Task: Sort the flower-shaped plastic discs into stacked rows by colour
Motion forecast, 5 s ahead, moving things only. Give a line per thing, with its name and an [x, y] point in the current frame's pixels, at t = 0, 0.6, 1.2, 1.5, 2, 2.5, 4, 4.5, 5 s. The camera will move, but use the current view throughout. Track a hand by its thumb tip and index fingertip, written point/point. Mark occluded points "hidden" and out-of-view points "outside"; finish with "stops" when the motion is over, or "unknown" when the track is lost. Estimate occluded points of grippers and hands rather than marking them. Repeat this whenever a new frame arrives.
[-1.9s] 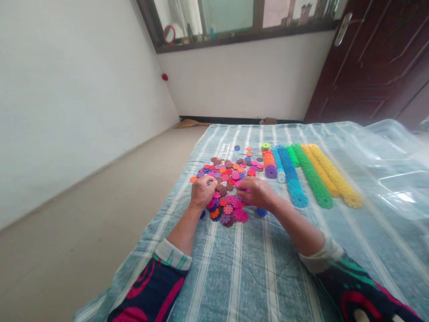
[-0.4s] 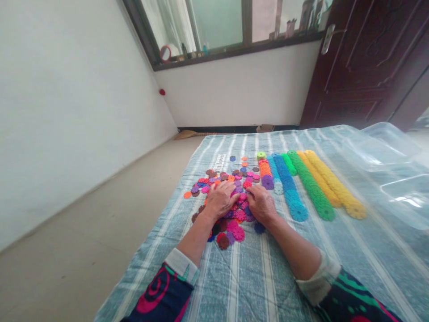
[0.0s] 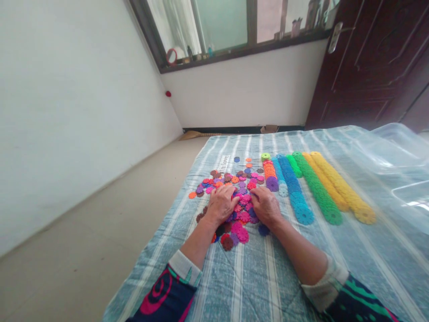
left hand: [238, 197]/[237, 191] [234, 196]/[234, 201] [246, 197]/[243, 192] [239, 196]/[231, 191] [225, 191]/[221, 189] [209, 190]/[213, 188] [223, 221]/[223, 212] [220, 210]/[220, 206] [209, 215]/[213, 212]

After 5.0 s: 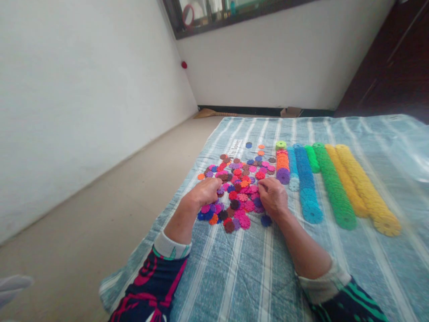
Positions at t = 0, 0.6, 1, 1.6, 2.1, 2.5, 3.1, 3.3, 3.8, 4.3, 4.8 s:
left hand: [213, 197]/[218, 195] [227, 189]/[229, 189] [231, 200]/[230, 199] [236, 193]/[238, 196] [238, 185]/[240, 188] [255, 197]/[257, 190] [256, 187]/[260, 181] [245, 192]/[250, 189] [207, 183]/[210, 184] stops
right hand: [260, 184]/[256, 187] [260, 183]/[256, 187] [263, 180]/[258, 180] [266, 176]/[262, 175] [266, 176]/[262, 175] [269, 175]/[265, 174] [268, 174]/[264, 174] [268, 175]/[263, 174] [249, 191]/[244, 192] [217, 211]/[215, 207] [245, 193]/[243, 190]

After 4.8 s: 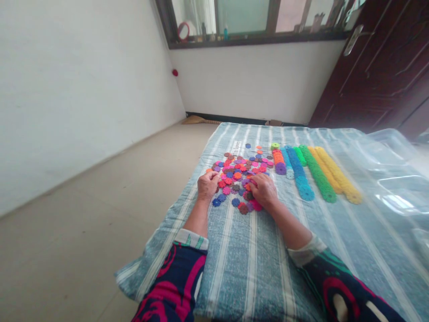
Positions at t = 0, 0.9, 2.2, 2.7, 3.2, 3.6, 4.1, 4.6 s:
right hand: [250, 183]/[247, 181] [241, 187]/[243, 184] [279, 165]/[276, 166] [279, 166]/[276, 168] [272, 177]/[268, 180] [268, 178]/[267, 180] [270, 179]/[267, 181] [259, 185]/[257, 186]

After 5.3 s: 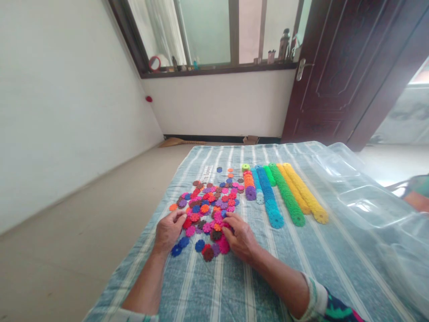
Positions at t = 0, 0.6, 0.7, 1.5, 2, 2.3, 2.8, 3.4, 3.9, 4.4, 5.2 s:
left hand: [186, 215]/[187, 214] [186, 216]/[187, 216] [186, 217]/[187, 216] [181, 211]/[183, 213] [235, 195]/[239, 191] [242, 191]/[243, 186] [239, 188]/[241, 188] [221, 194]/[223, 195] [228, 206]/[231, 204] [225, 208]/[225, 211] [211, 192]/[212, 195]
right hand: [224, 228]/[219, 223] [216, 239]/[209, 241] [216, 238]/[209, 245] [225, 221]/[227, 235] stops

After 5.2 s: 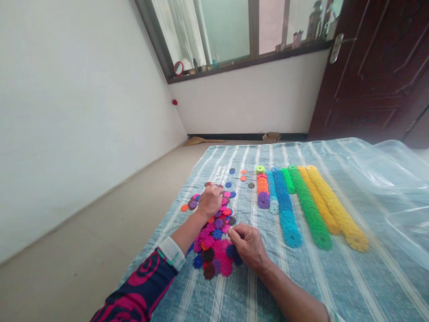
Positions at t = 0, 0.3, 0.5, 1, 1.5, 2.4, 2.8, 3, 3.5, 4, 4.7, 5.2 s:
dark grey flower disc: [251, 185] [251, 185] [251, 185] [251, 185] [251, 185] [250, 185] [250, 184] [248, 177] [251, 175] stops
left hand: [221, 194]/[223, 197] [220, 199]/[224, 199] [221, 199]/[228, 195] [221, 200]/[224, 197] [218, 196]/[216, 196] [248, 185]/[248, 185] [249, 188]/[248, 185] [249, 180]/[248, 178] [249, 178]/[250, 179] [247, 175]/[248, 176] [230, 173]/[231, 170] [232, 167]/[233, 166]

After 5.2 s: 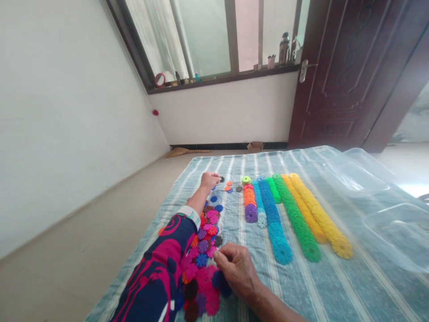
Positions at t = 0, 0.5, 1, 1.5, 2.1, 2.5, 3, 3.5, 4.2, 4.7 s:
dark blue flower disc: [222, 180] hidden hidden hidden [232, 192] stops
dark brown flower disc: [219, 241] [219, 241] [219, 241] [219, 241] [219, 241] [219, 241] [219, 241] [219, 241] [222, 242] [222, 223]
left hand: [219, 180]/[220, 178] [237, 187]/[239, 186] [242, 192]/[243, 188] [241, 192]/[244, 190] [224, 202]/[226, 200] [206, 218]/[211, 216] [206, 219]/[204, 223] [207, 223]/[209, 224] [222, 249]/[221, 245] [218, 221]/[217, 230]
right hand: [216, 252]/[221, 271] [215, 253]/[220, 270] [215, 254]/[218, 269] [215, 253]/[219, 270] [216, 253]/[220, 273] [217, 255]/[221, 274] [218, 255]/[223, 274] [221, 249]/[226, 268] [230, 239]/[231, 258] [229, 238]/[231, 258]

